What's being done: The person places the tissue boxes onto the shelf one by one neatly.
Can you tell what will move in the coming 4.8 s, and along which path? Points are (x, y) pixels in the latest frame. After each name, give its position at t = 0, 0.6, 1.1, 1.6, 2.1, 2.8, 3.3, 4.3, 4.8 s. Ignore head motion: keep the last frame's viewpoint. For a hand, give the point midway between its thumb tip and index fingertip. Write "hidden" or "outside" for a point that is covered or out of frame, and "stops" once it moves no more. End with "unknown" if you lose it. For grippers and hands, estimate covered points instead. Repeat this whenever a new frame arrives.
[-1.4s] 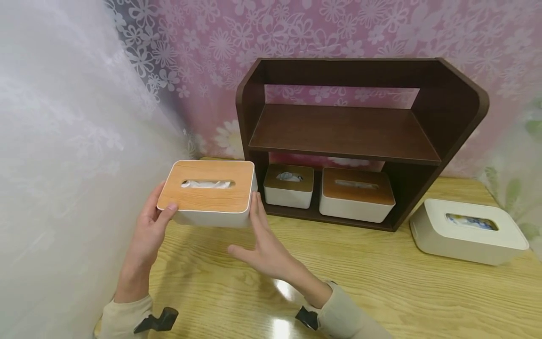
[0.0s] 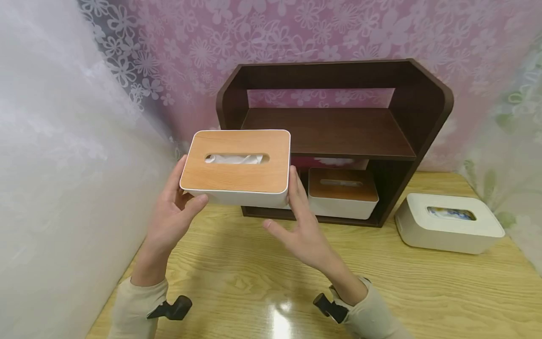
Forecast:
white tissue box with light wooden lid: (236, 167) (261, 155) (272, 149) (276, 141) (278, 135) (281, 127) (282, 123) (283, 117) (285, 115)
left hand: (204, 176) (230, 165) (240, 157) (244, 146) (247, 138) (251, 131) (251, 130) (254, 129) (256, 127)
right hand: (283, 194) (308, 179) (318, 169) (323, 155) (326, 142) (325, 133) (324, 131) (328, 122) (329, 118)

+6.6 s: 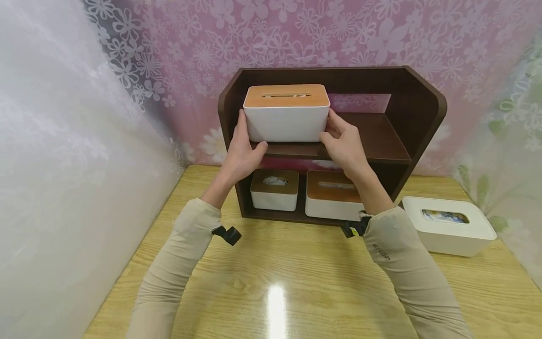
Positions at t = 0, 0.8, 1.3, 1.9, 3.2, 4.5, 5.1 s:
left hand: (259, 125) (259, 127) (257, 125) (257, 131) (266, 176) (280, 188) (284, 192)
right hand: (329, 120) (329, 123) (327, 124) (327, 129) (352, 185) (396, 187) (406, 195)

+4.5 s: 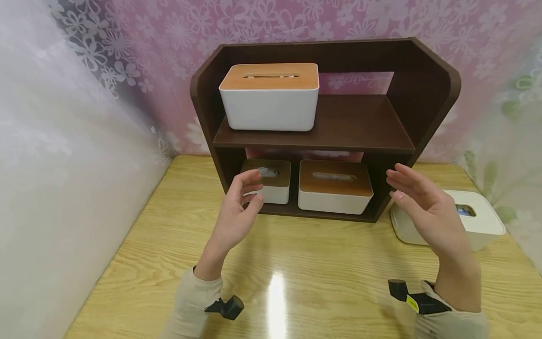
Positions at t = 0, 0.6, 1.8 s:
left hand: (266, 183) (271, 188) (361, 218)
right hand: (398, 180) (410, 189) (442, 199)

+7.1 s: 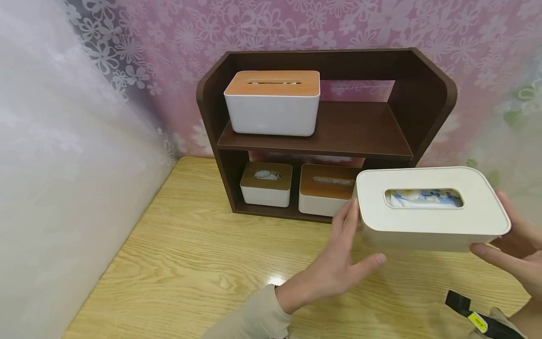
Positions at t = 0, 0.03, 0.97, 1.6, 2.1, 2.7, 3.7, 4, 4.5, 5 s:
cream tissue box with white lid: (432, 208) (430, 207) (386, 187) (384, 174) (385, 161) (382, 151) (379, 138) (377, 134) (375, 130) (377, 128)
left hand: (374, 224) (372, 222) (339, 197) (332, 182) (333, 173) (331, 159) (324, 139) (324, 135) (324, 133) (330, 145)
right hand: (486, 220) (484, 219) (445, 208) (440, 198) (438, 184) (439, 170) (436, 151) (435, 145) (430, 141) (424, 154)

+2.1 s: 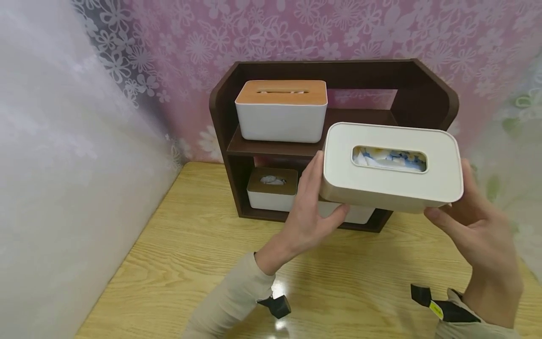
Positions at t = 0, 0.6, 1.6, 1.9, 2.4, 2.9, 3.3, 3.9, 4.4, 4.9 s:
cream tissue box with white lid: (390, 167) (388, 157) (384, 144) (383, 141) (380, 137) (382, 135) (381, 133) (380, 130) (378, 126) (376, 122)
left hand: (341, 178) (338, 164) (332, 146) (332, 141) (331, 140) (338, 151) (339, 156) (340, 155) (340, 151) (340, 148)
right hand: (442, 188) (442, 175) (439, 157) (438, 151) (433, 148) (428, 160) (421, 161) (416, 158) (409, 156) (403, 155)

